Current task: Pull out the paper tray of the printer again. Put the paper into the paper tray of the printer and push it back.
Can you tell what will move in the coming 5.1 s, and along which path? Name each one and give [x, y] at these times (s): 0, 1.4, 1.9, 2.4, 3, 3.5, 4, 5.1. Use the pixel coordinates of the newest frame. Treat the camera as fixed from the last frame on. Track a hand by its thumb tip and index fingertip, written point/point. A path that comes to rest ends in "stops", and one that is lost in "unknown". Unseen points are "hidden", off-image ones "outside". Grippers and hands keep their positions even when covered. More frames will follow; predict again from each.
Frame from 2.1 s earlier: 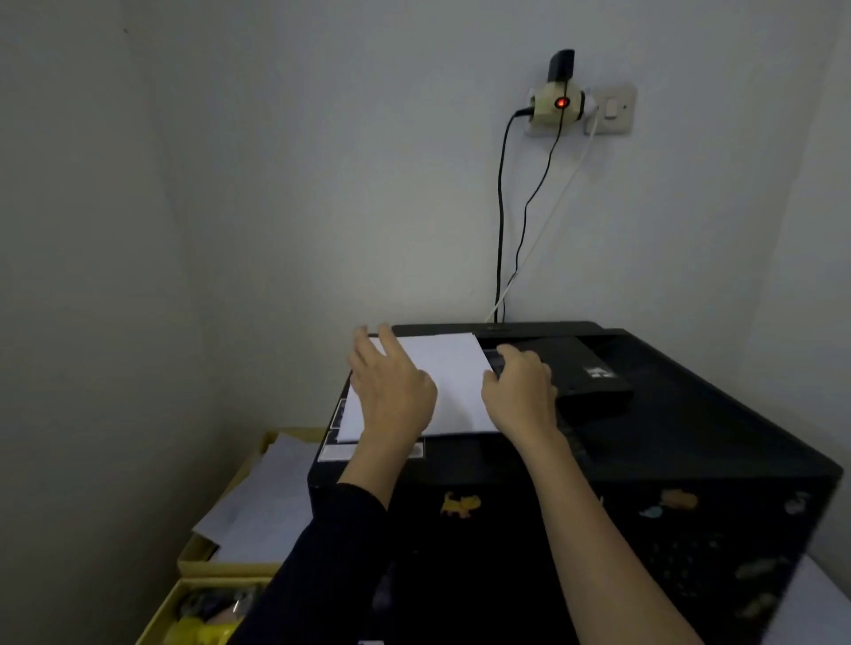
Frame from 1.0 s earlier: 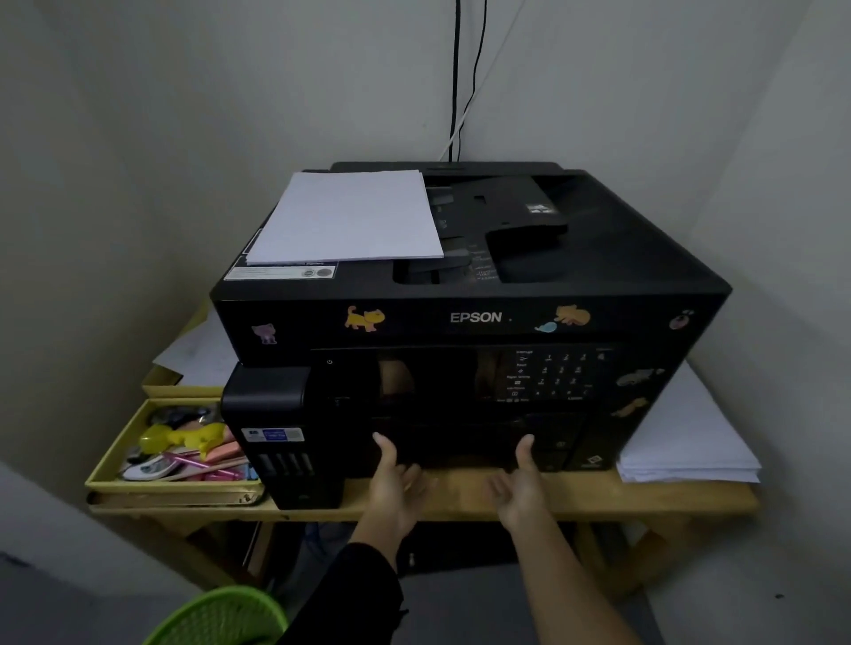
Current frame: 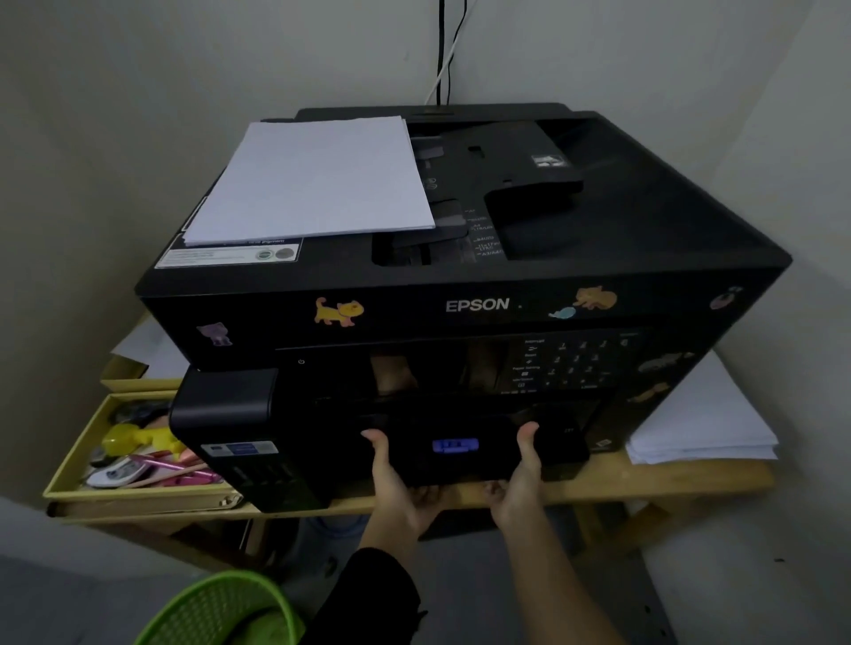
stack of white paper: [318, 177] [318, 177] [318, 177] [318, 177] [318, 177] [318, 177] [318, 177] [356, 126]
black printer paper tray: [455, 459] [461, 506] [480, 566] outside outside outside stops
left hand: [369, 422]/[425, 445] [441, 493]/[415, 500] [444, 575]/[416, 601] outside outside [429, 418]/[378, 369] [315, 193]/[298, 171] [283, 138]/[284, 154]
right hand: [522, 419]/[498, 444] [476, 491]/[490, 496] [499, 575]/[513, 571] [517, 640]/outside outside/[537, 639] [490, 411]/[504, 382] [412, 163]/[430, 169] [447, 125]/[453, 141]

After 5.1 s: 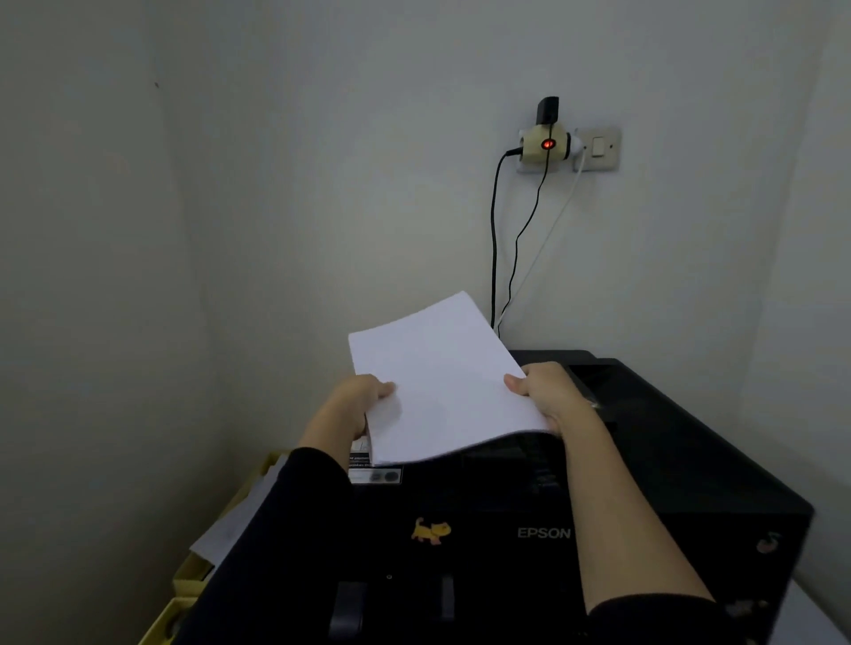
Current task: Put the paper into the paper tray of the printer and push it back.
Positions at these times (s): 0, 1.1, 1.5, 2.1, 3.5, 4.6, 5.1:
stack of white paper: [441, 379] [420, 314] [421, 311] [519, 415] outside outside outside
left hand: [394, 388]/[390, 396] [372, 347]/[356, 349] [368, 358]/[357, 365] [432, 450]/[430, 423] outside outside outside
right hand: [506, 382]/[510, 390] [474, 359]/[483, 351] [480, 359]/[482, 353] [621, 456]/[609, 461] outside outside outside

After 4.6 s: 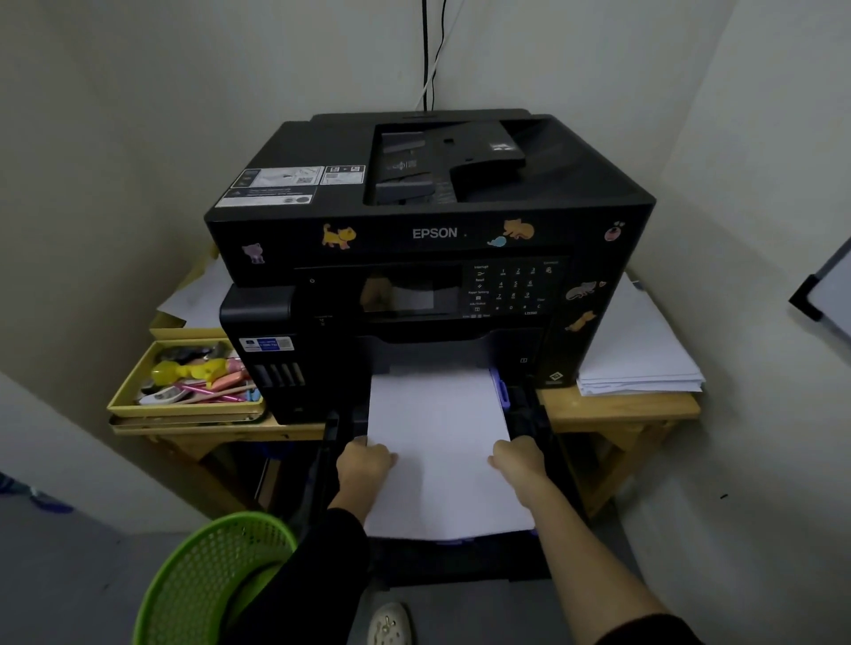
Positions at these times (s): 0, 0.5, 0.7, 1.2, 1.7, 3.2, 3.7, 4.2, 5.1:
stack of white paper: [440, 450] [439, 443] [438, 445] [438, 447] [441, 444] [437, 414] [437, 414] [437, 414] hidden
black printer paper tray: [439, 479] [439, 479] [439, 479] [439, 479] [446, 477] [439, 448] [441, 447] [440, 441] [441, 374]
left hand: [385, 454]/[377, 447] [390, 452]/[372, 446] [388, 454]/[356, 441] [452, 603]/[448, 470] [450, 563]/[454, 472] [442, 485]/[418, 427] [408, 454]/[362, 519] [406, 467]/[409, 479] [359, 333]/[383, 348]
right hand: [500, 457]/[496, 460] [493, 448]/[497, 445] [486, 444]/[507, 430] [474, 599]/[455, 472] [481, 562]/[458, 470] [459, 490]/[482, 421] [502, 458]/[565, 516] [502, 456]/[532, 502] [517, 321]/[498, 336]

